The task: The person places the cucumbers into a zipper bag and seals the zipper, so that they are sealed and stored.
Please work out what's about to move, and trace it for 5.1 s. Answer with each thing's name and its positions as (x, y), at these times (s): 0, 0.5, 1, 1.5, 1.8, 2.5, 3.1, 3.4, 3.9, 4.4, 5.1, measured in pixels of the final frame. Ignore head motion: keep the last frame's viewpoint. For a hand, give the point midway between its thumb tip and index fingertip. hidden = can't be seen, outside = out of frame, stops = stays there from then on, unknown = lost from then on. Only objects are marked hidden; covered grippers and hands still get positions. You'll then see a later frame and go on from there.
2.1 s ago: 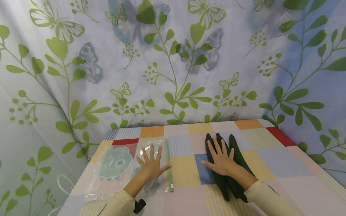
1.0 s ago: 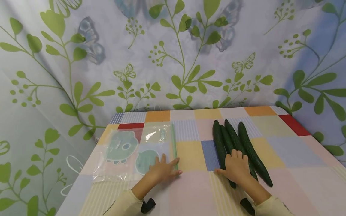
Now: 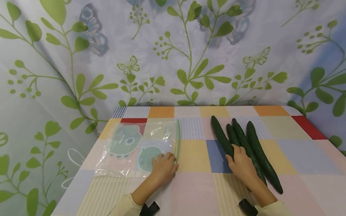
clear zipper bag with green cartoon print: (141, 148) (140, 147) (139, 147) (138, 148) (138, 148) (137, 147) (134, 149) (133, 149) stops
dark green cucumber: (227, 146) (216, 142) (206, 149) (203, 152) (201, 154) (199, 156) (201, 156) (202, 153) (198, 152) (196, 156) (195, 153)
left hand: (179, 162) (177, 160) (175, 160) (174, 160) (174, 159) (170, 154) (168, 155) stops
right hand: (233, 151) (228, 150) (221, 156) (218, 160) (217, 162) (218, 163) (221, 162) (223, 158) (220, 156) (218, 159) (217, 157)

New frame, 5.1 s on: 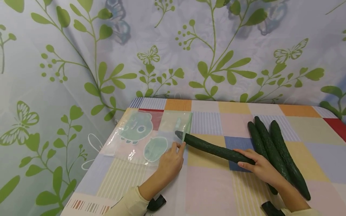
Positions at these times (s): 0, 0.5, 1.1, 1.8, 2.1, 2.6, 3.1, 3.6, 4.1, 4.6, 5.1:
clear zipper bag with green cartoon print: (149, 137) (149, 138) (148, 138) (151, 137) (152, 137) (153, 137) stops
dark green cucumber: (214, 150) (208, 151) (202, 146) (191, 140) (187, 138) (183, 135) (180, 130) (179, 127) (177, 129) stops
left hand: (184, 148) (184, 148) (185, 147) (188, 149) (189, 150) (190, 150) stops
right hand: (239, 156) (231, 156) (225, 151) (212, 143) (209, 141) (204, 138) (201, 133) (199, 131) (197, 133) (199, 135) (204, 137)

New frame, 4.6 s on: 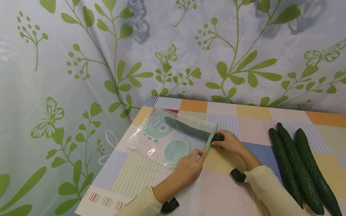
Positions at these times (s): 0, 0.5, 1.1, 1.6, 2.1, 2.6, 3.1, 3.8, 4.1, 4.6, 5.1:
dark green cucumber: (194, 132) (195, 133) (195, 132) (197, 131) (198, 127) (197, 129) (193, 128) (186, 123) stops
right hand: (216, 139) (221, 142) (222, 142) (223, 142) (220, 140) (220, 141) (217, 140) (209, 134) (210, 130) (212, 133) (216, 135)

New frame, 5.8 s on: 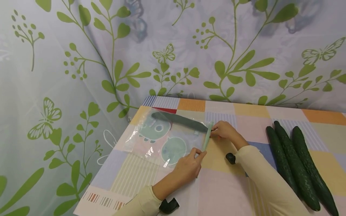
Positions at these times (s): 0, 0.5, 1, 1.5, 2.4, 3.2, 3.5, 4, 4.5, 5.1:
dark green cucumber: (281, 164) (281, 164) (281, 164) (281, 164) (281, 164) (274, 161) (274, 161) (279, 162) (266, 159) (247, 156)
right hand: (213, 135) (213, 134) (215, 138) (227, 147) (270, 175) (282, 178) (283, 177) (288, 173) (282, 172) (270, 170)

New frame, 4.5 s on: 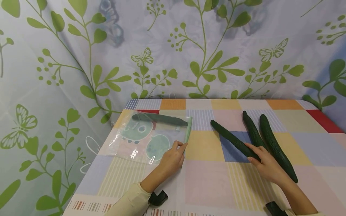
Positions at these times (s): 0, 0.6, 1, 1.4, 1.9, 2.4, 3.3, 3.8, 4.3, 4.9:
dark green cucumber: (238, 144) (222, 143) (218, 141) (209, 138) (202, 136) (193, 133) (175, 127) (167, 126) (168, 129) (170, 130)
right hand: (250, 152) (240, 151) (235, 148) (226, 144) (220, 142) (209, 138) (194, 132) (187, 132) (188, 134) (201, 140)

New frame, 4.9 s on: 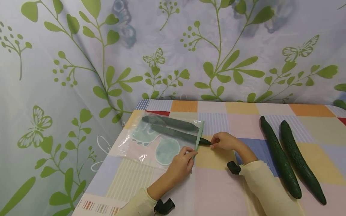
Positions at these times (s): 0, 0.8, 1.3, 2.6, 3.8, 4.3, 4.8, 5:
dark green cucumber: (180, 135) (176, 133) (171, 131) stops
right hand: (212, 146) (207, 141) (201, 138) (204, 141) (233, 154) (255, 162) (283, 159) (286, 161)

